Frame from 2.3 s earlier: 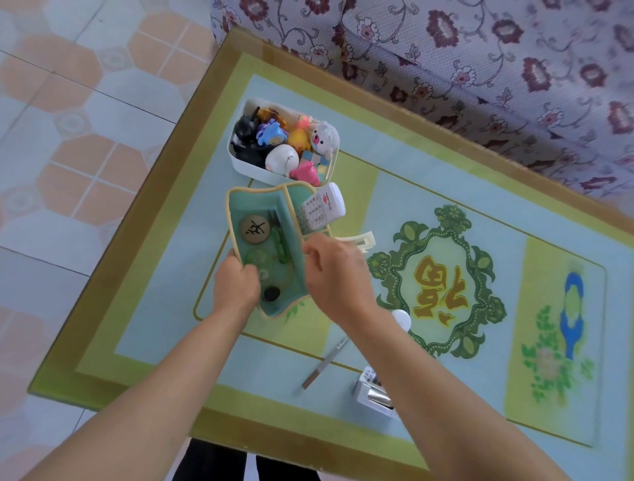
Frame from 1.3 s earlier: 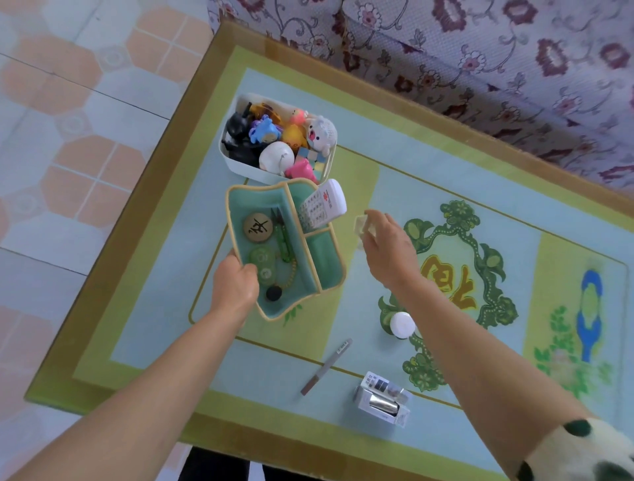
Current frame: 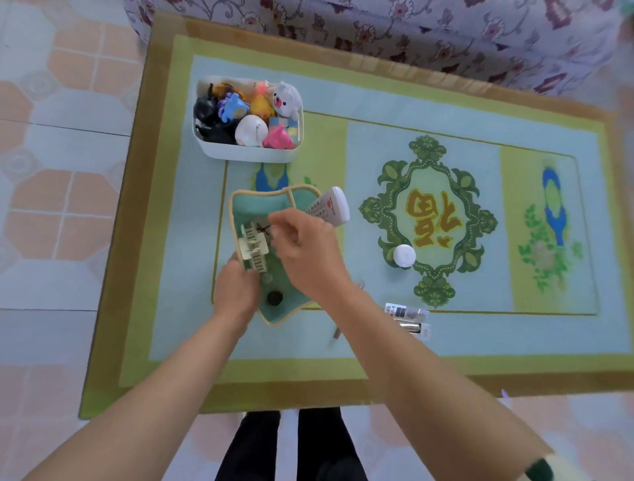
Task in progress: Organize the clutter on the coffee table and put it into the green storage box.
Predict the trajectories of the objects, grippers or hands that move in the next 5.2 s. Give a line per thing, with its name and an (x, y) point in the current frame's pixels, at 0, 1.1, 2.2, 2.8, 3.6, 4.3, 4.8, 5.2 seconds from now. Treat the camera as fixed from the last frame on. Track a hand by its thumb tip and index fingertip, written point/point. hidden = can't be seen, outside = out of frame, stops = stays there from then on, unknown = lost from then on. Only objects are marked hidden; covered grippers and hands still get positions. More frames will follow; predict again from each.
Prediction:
green divided storage box: (280, 250) (309, 262) (358, 250) (379, 260) (393, 256) (385, 241) (379, 235) (373, 231)
cream hair claw clip: (254, 247) (282, 255) (329, 245) (353, 252) (366, 248) (358, 234) (354, 229) (348, 227)
slim pen: (342, 324) (372, 291) (371, 289) (382, 302) (395, 299) (389, 286) (383, 278) (379, 276)
small white ribbed holder: (408, 322) (408, 322) (408, 322) (395, 325) (489, 285) (415, 264) (404, 253) (399, 249)
small jar with round white lid: (402, 256) (402, 256) (402, 256) (402, 256) hidden hidden (412, 255) (417, 247)
left hand: (255, 274)/(263, 263) (270, 278)/(278, 268) (317, 265)/(321, 259) (336, 273)/(341, 273) (353, 269)/(355, 264) (345, 257)/(351, 250) (344, 252)/(348, 247) (339, 252)/(342, 251)
right hand: (281, 229)/(270, 223) (384, 278)/(390, 281) (432, 313)/(429, 287) (406, 340)/(401, 308) (475, 300)/(502, 259) (443, 285)/(441, 238) (418, 269)/(409, 239) (417, 255)/(414, 230)

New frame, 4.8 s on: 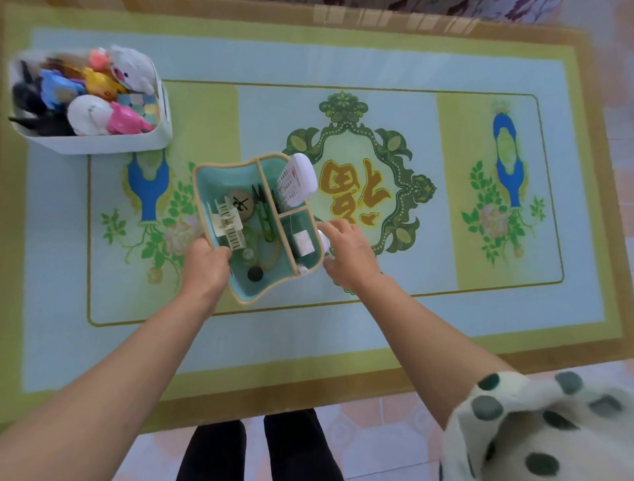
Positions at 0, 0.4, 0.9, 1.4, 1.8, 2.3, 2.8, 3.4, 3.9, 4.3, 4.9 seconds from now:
green divided storage box: (260, 226) (254, 223) (251, 211) (234, 215) (211, 219) (141, 241) outside outside outside outside outside
cream hair claw clip: (229, 223) (224, 222) (224, 211) (206, 218) (184, 222) (119, 242) outside outside outside hidden hidden
slim pen: (302, 269) (297, 264) hidden hidden hidden (180, 283) (6, 345) outside outside stops
small white ribbed holder: (302, 242) (297, 238) (281, 236) (264, 235) (250, 234) (178, 255) (21, 313) outside stops
small jar with round white lid: (323, 241) (328, 233) (270, 234) (245, 244) (230, 251) (170, 273) (33, 315) outside stops
left hand: (224, 251)/(234, 243) (219, 251)/(228, 248) (219, 240)/(226, 240) (197, 247)/(207, 235) (172, 251)/(183, 239) (103, 274)/(116, 261) outside outside outside outside outside
right hand: (330, 257)/(318, 223) (327, 241)/(323, 212) (273, 247)/(259, 207) (250, 250)/(232, 238) (221, 225)/(223, 229) (181, 233)/(171, 233) (57, 281)/(53, 291) (7, 284)/outside outside (41, 231)/(62, 225) (60, 138)/(86, 140)

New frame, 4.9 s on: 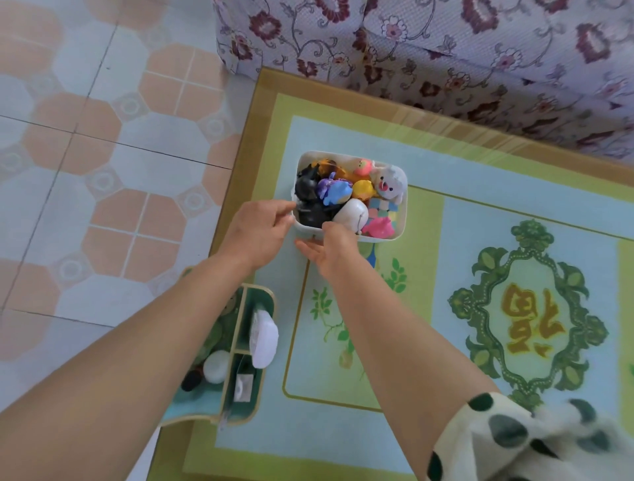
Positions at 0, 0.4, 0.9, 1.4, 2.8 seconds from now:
white bin full of toys: (350, 197) (352, 196) (311, 196) (257, 210) (249, 221)
left hand: (290, 216)/(293, 202) (285, 207)/(287, 199) (257, 205)/(257, 201) (204, 233)/(199, 241) (185, 261)/(177, 296)
right hand: (321, 229)/(325, 226) (334, 234)/(340, 223) (337, 236)/(326, 218) (296, 237)/(284, 232) (273, 275)/(277, 283)

